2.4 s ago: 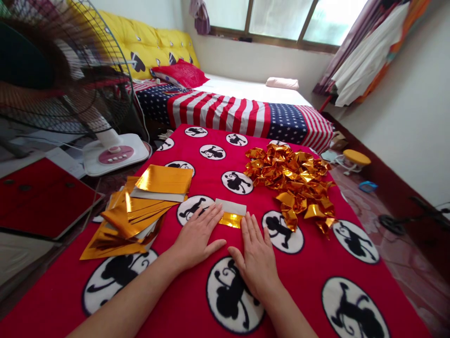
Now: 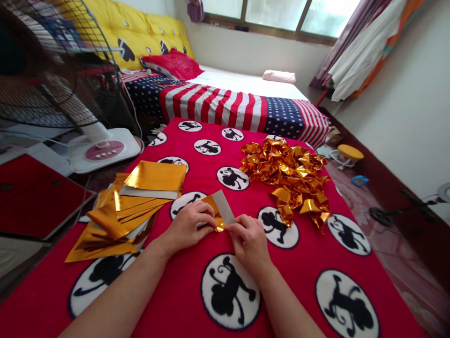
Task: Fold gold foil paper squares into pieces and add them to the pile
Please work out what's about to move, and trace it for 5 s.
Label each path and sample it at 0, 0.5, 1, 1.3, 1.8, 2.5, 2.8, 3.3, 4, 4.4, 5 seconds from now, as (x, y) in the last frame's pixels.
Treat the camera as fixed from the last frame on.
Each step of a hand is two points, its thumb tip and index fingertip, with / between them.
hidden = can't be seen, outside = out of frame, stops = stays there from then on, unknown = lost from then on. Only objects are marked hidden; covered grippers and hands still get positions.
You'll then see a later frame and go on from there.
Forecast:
left hand: (215, 226)/(218, 228) (215, 228)/(219, 229) (217, 223)/(214, 225) (216, 221)/(212, 224) (216, 219)/(212, 222) (216, 218)/(213, 221) (216, 218)/(213, 218) (217, 217)/(219, 218) (214, 217)/(219, 218) stops
right hand: (233, 230)/(226, 230) (233, 230)/(225, 229) (231, 231)/(226, 230) (228, 229)/(227, 230) (227, 226)/(228, 231) (227, 226)/(228, 230) (227, 225)/(228, 230) (226, 225)/(223, 225) (230, 236)/(222, 228) (228, 235)/(222, 226) (226, 238)/(220, 229)

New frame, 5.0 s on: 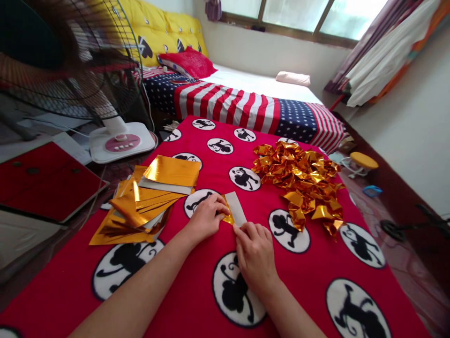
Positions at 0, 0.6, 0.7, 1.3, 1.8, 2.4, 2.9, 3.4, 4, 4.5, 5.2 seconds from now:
gold foil paper with grey backing: (232, 210) (233, 206) (233, 207) (237, 206) (241, 208) (239, 205) stops
left hand: (224, 214)/(230, 217) (225, 213)/(231, 217) (229, 216)/(233, 218) (229, 216)/(233, 218) (233, 219)/(236, 219) (233, 221)/(234, 221) (232, 219)/(235, 221) (234, 219)/(233, 220) (235, 218)/(239, 220) stops
right hand: (238, 236)/(232, 228) (245, 224)/(240, 218) (249, 224)/(245, 215) (251, 228)/(247, 213) (250, 223)/(240, 220) (243, 218)/(241, 221) (242, 215)/(242, 219) (242, 215)/(243, 219) (243, 211)/(246, 216) (247, 215)/(249, 215) (245, 212)/(250, 210)

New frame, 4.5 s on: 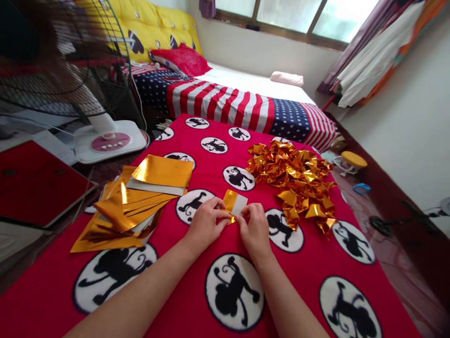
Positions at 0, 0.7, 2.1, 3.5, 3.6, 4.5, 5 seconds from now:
gold foil paper with grey backing: (234, 204) (234, 204) (234, 223) (234, 224) (228, 223) (224, 220) (225, 221)
left hand: (229, 219)/(233, 220) (229, 221)/(233, 220) (226, 212)/(223, 214) (224, 211)/(221, 211) (222, 207)/(221, 208) (225, 209)/(229, 210) (228, 216)/(229, 212)
right hand: (242, 216)/(243, 216) (239, 212)/(244, 211) (244, 214)/(246, 214) (250, 220)/(250, 222) (248, 226)/(247, 228) (243, 232)/(234, 222) (244, 234)/(234, 214)

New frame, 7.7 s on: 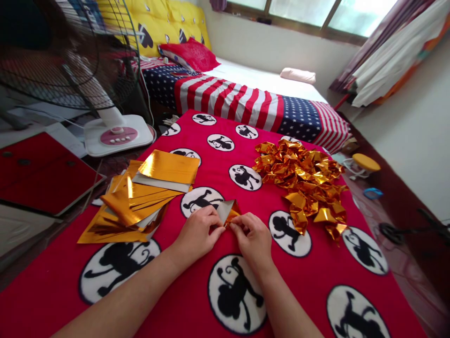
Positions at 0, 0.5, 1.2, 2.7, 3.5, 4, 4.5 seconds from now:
left hand: (223, 227)/(222, 232) (222, 227)/(220, 233) (221, 226)/(220, 232) (220, 224)/(220, 230) (221, 225)/(227, 222) (222, 225)/(230, 224) (221, 225)/(232, 224)

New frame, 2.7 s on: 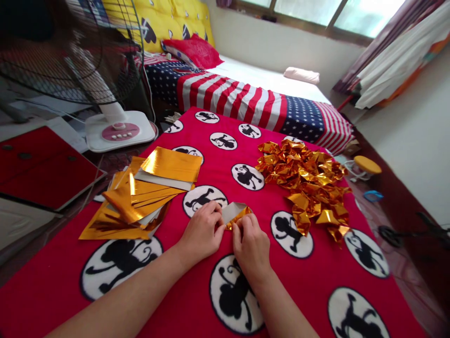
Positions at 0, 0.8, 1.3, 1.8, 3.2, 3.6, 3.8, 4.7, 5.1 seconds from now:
left hand: (223, 223)/(222, 229) (224, 224)/(229, 221) (224, 224)/(233, 223) (223, 224)/(235, 223) (224, 229)/(225, 233) (225, 229)/(226, 232) (226, 226)/(226, 231) (224, 222)/(222, 227) (225, 222)/(229, 222)

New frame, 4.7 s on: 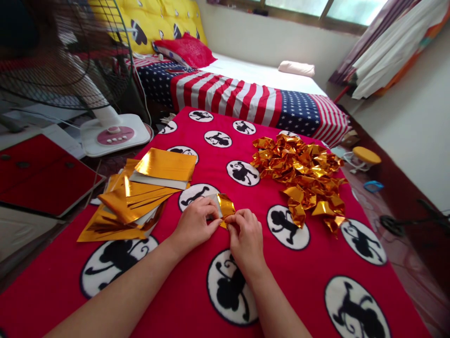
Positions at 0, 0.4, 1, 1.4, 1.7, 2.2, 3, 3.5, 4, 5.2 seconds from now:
left hand: (220, 219)/(217, 223) (221, 218)/(224, 218) (221, 217)/(226, 218) (215, 214)/(225, 218) (197, 202)/(207, 205) (202, 203)/(205, 204) (208, 207)/(221, 201) (217, 210)/(222, 212) (218, 204)/(219, 206) (221, 206)/(223, 207)
right hand: (231, 224)/(227, 223) (232, 224)/(227, 223) (228, 224)/(227, 222) (229, 226)/(225, 221) (237, 221)/(229, 220) (244, 218)/(234, 217) (244, 217)/(234, 217) (244, 213)/(234, 216) (243, 218)/(234, 216) (240, 214)/(236, 215)

